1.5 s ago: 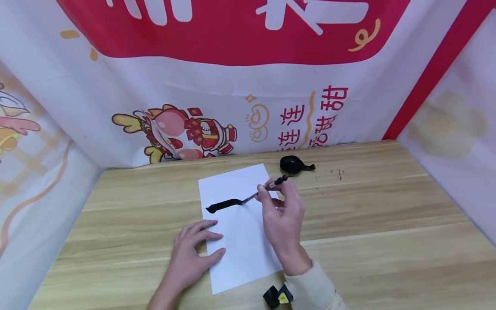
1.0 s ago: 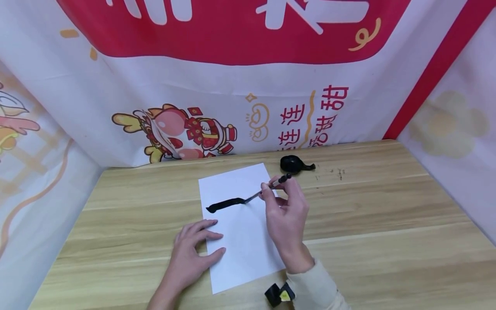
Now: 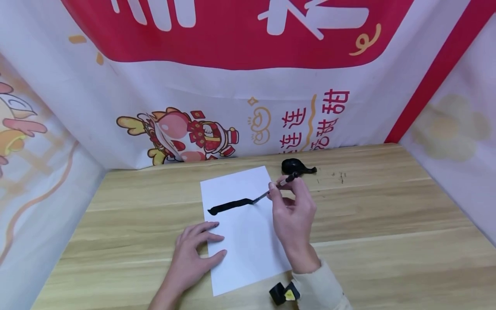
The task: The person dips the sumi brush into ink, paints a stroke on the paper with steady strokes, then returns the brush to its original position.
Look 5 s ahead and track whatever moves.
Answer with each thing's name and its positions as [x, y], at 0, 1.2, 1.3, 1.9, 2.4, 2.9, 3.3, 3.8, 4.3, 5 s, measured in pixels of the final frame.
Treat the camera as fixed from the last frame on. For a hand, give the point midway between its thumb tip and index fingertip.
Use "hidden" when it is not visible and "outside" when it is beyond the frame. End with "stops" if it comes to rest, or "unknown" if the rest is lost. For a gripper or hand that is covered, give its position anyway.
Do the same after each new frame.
sumi brush with brown handle: [274, 189] [288, 185] [289, 185] [291, 184] [292, 183] [292, 183] [292, 182] stops
right hand: [270, 182] [286, 178] [287, 178] [288, 177] [289, 176] stops

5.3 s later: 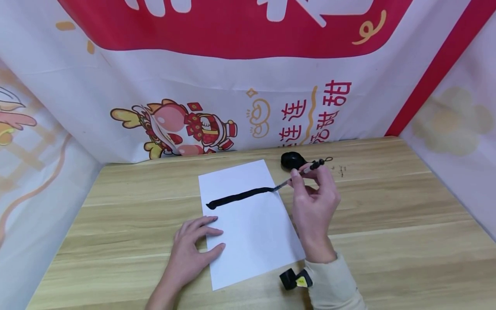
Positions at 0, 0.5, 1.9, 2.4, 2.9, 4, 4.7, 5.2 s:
sumi brush with brown handle: [296, 177] [298, 176] [301, 176] [300, 176] [302, 175] [324, 154] [318, 160] [311, 178]
right hand: [292, 169] [294, 169] [296, 168] [296, 168] [298, 168] [328, 145] [308, 158] [306, 183]

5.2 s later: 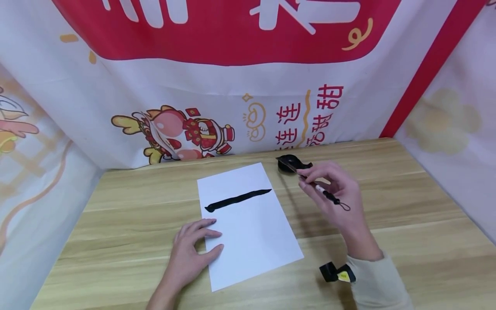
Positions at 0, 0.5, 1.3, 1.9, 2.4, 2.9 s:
sumi brush with brown handle: [305, 178] [308, 182] [309, 185] [311, 192] [311, 199] [312, 201]
right hand: [301, 183] [302, 186] [306, 186] [303, 196] [299, 203] [302, 200]

